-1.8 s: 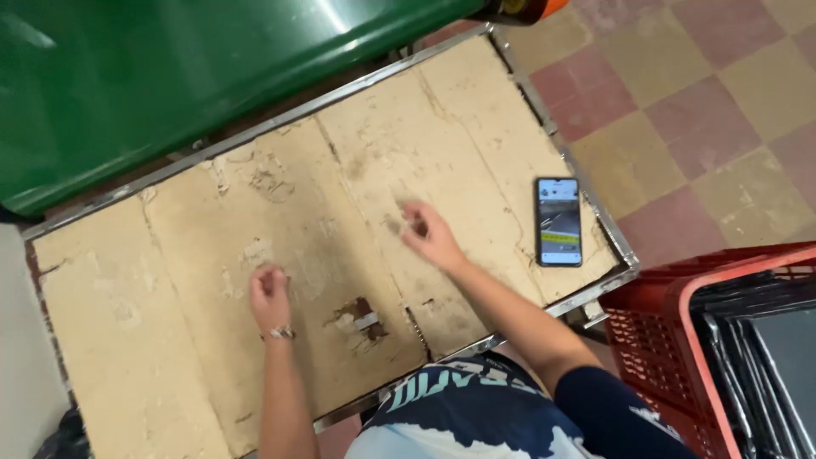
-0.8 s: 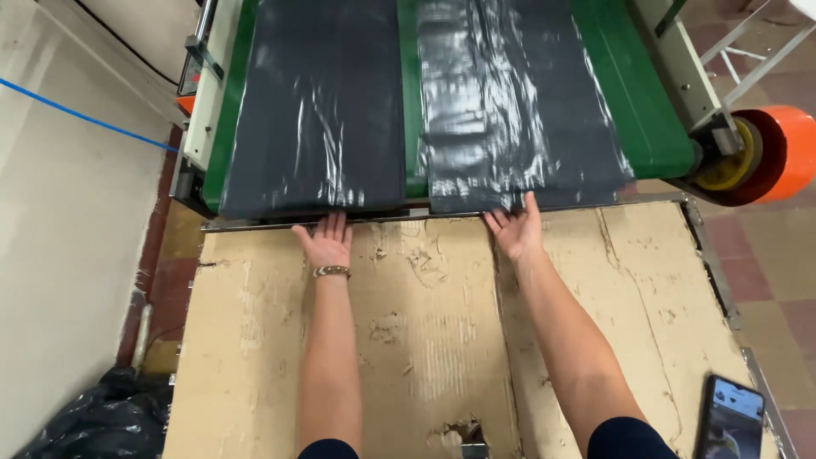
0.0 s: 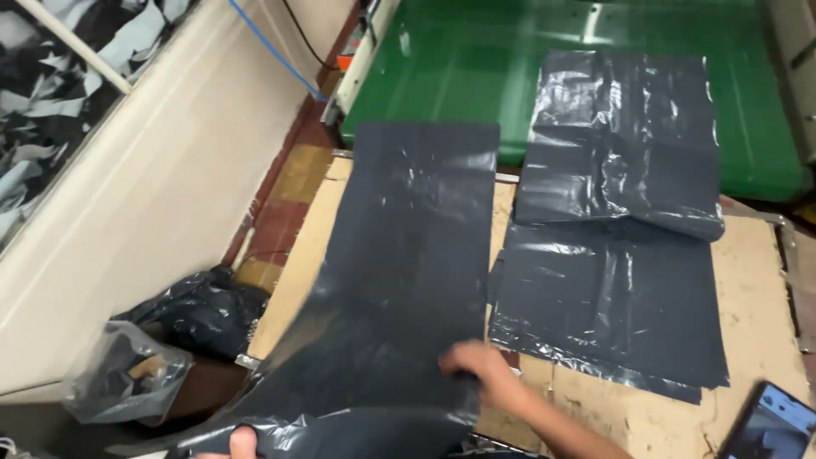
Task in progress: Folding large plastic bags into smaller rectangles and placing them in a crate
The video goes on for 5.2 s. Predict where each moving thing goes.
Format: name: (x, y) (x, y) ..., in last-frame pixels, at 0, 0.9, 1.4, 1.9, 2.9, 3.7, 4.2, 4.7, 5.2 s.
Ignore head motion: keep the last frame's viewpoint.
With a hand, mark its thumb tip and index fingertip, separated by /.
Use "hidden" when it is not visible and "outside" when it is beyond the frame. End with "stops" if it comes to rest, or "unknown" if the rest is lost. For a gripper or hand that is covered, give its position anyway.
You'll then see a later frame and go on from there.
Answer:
dark grey plastic bag: (398, 293) (402, 244) (400, 249) (412, 247) (405, 294) (392, 297) (393, 318) (406, 323) (364, 320)
right hand: (451, 380)/(445, 369) (485, 321)/(506, 310) (490, 341)/(513, 322) (474, 215)/(501, 203) (491, 341)/(477, 327) (434, 290)/(452, 260) (366, 394)/(363, 373) (483, 353)/(463, 352) (650, 324)/(634, 315)

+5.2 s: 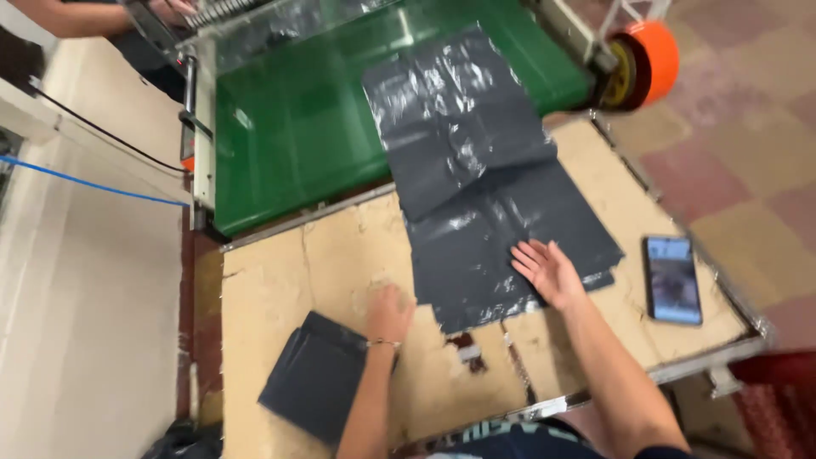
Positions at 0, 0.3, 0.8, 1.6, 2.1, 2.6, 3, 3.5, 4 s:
dark grey plastic bag: (485, 179) (484, 180) (487, 179) (481, 168) (483, 164) (558, 281) (506, 244) (492, 245) (495, 240)
left hand: (413, 295)/(396, 283) (450, 265)/(416, 264) (455, 262)/(427, 260) (498, 287)/(486, 261) (476, 308)/(475, 287) outside (338, 216)/(380, 204) (412, 251)/(400, 252) (523, 246)/(504, 221)
right hand: (549, 235)/(536, 235) (567, 239)/(599, 223) (557, 240)/(579, 229) (558, 199)/(573, 182) (595, 220)/(583, 197) outside/(793, 336) (590, 149)/(595, 136) (525, 153)/(531, 150) (517, 164)/(533, 143)

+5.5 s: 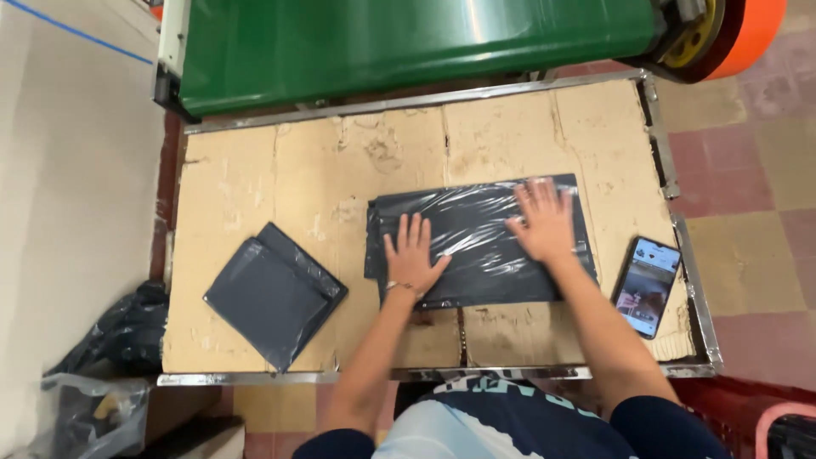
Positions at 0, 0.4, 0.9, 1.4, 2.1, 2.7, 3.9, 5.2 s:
dark grey plastic bag: (274, 296) (274, 296) (274, 296) (274, 296) (274, 296) (274, 296) (270, 290) outside
dark grey plastic bag: (479, 242) (484, 258) (518, 280) (511, 285) (505, 296) (521, 302) (290, 276) outside
left hand: (450, 265)/(429, 226) (446, 333)/(440, 329) (451, 255)/(451, 263) (492, 248)/(492, 229) (487, 252)/(487, 241) (506, 256)/(506, 252) (210, 236)/(240, 243) (659, 432)/(662, 408)
right hand: (504, 224)/(515, 188) (464, 342)/(450, 302) (557, 322)/(546, 321) (561, 286)/(588, 251) (519, 269)/(532, 246) (536, 266)/(538, 242) (307, 249)/(311, 252) outside

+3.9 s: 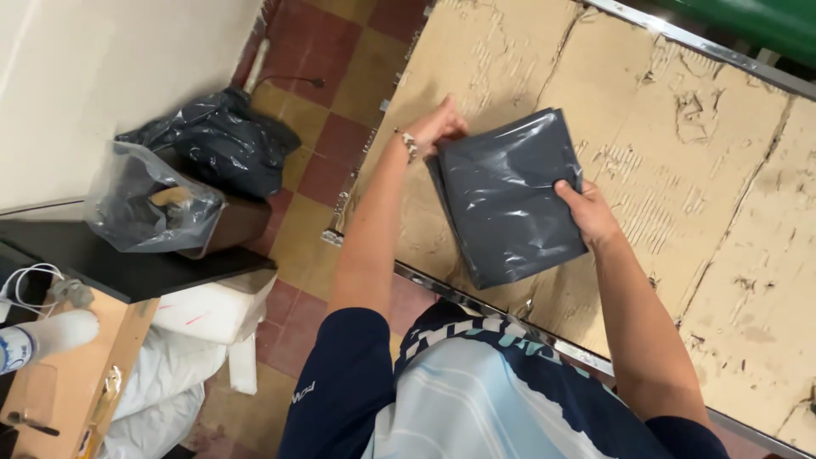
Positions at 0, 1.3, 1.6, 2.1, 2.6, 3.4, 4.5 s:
dark grey plastic bag: (497, 204) outside outside hidden hidden hidden hidden
dark grey plastic bag: (510, 196) outside outside hidden hidden hidden hidden
dark grey plastic bag: hidden hidden hidden hidden outside (645, 58) (546, 127)
left hand: (457, 105)/(470, 128) outside outside (670, 207)/(662, 219) (597, 14)/(597, 21) (498, 191)/(485, 179) (427, 191)/(401, 193)
right hand: (555, 180)/(552, 185) outside outside outside outside/(789, 112) (610, 282)/(634, 262) (619, 192)/(629, 190)

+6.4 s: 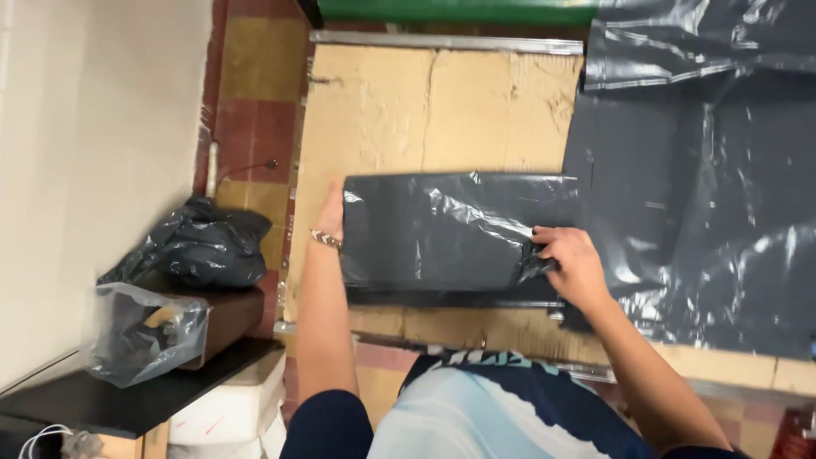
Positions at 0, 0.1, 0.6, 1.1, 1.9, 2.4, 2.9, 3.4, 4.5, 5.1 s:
dark grey plastic bag: (459, 237) (457, 241) (446, 258) (457, 259) (405, 269) (400, 274) stops
dark grey plastic bag: (701, 147) (701, 147) (701, 147) (701, 147) (710, 212) (703, 202) (727, 193) (701, 181) (697, 172) (705, 171)
left hand: (339, 180)/(362, 182) (358, 189)/(358, 182) (455, 246)/(440, 209) (401, 325)/(392, 318) (373, 233)/(361, 218) (549, 257)/(538, 260) (603, 261)/(566, 262) (586, 246)/(568, 246) (549, 227)/(544, 225) (651, 360)/(646, 296)
right hand: (544, 260)/(542, 256) (537, 274)/(538, 269) (439, 252)/(449, 208) (420, 331)/(418, 292) (592, 323)/(611, 305) (618, 299)/(625, 301) (627, 302)/(632, 305) (756, 264)/(788, 253) (768, 252)/outside (746, 262)/(763, 253)

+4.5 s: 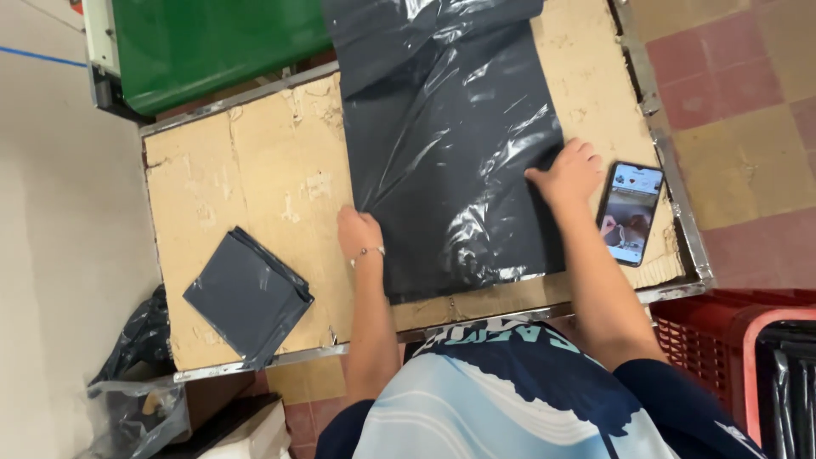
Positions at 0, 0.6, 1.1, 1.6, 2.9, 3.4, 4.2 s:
dark grey plastic bag: (453, 128) (439, 137) (422, 181) (328, 269) (424, 124) (427, 181) (429, 253)
left hand: (359, 216)/(357, 216) (460, 303)/(437, 248) (373, 315)/(380, 282) (260, 281)/(288, 266) (452, 145)/(451, 128) (361, 143)/(364, 172) (453, 313)/(446, 306)
right hand: (529, 174)/(572, 150) (518, 188)/(540, 174) (550, 195)/(559, 151) (601, 240)/(605, 234) (486, 44)/(497, 35) (538, 193)/(538, 184) (452, 303)/(436, 286)

